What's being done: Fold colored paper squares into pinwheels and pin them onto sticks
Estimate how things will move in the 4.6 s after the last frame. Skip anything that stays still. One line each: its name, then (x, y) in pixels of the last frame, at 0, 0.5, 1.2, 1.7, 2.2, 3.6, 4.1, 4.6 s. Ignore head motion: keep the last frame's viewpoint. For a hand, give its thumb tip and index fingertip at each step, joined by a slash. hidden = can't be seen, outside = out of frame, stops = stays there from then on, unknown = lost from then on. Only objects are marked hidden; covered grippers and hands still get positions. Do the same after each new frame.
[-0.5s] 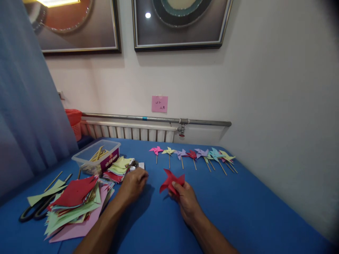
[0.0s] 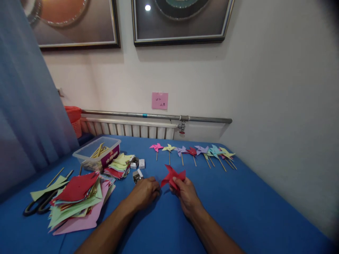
red paper pinwheel: (173, 177) (174, 177) (173, 178) (173, 178) (169, 181) (167, 183) stops
small metal pin: hidden (156, 193) hidden hidden hidden (163, 184) hidden hidden
left hand: (157, 191)/(157, 194) (152, 192)/(155, 196) (154, 187)/(154, 193) (154, 188)/(154, 192) (159, 179)/(159, 182) (161, 182)/(160, 186) stops
right hand: (171, 175)/(175, 179) (171, 175)/(175, 179) (171, 175)/(174, 179) (171, 175)/(174, 178) (166, 179)/(167, 176) (162, 182)/(163, 180) stops

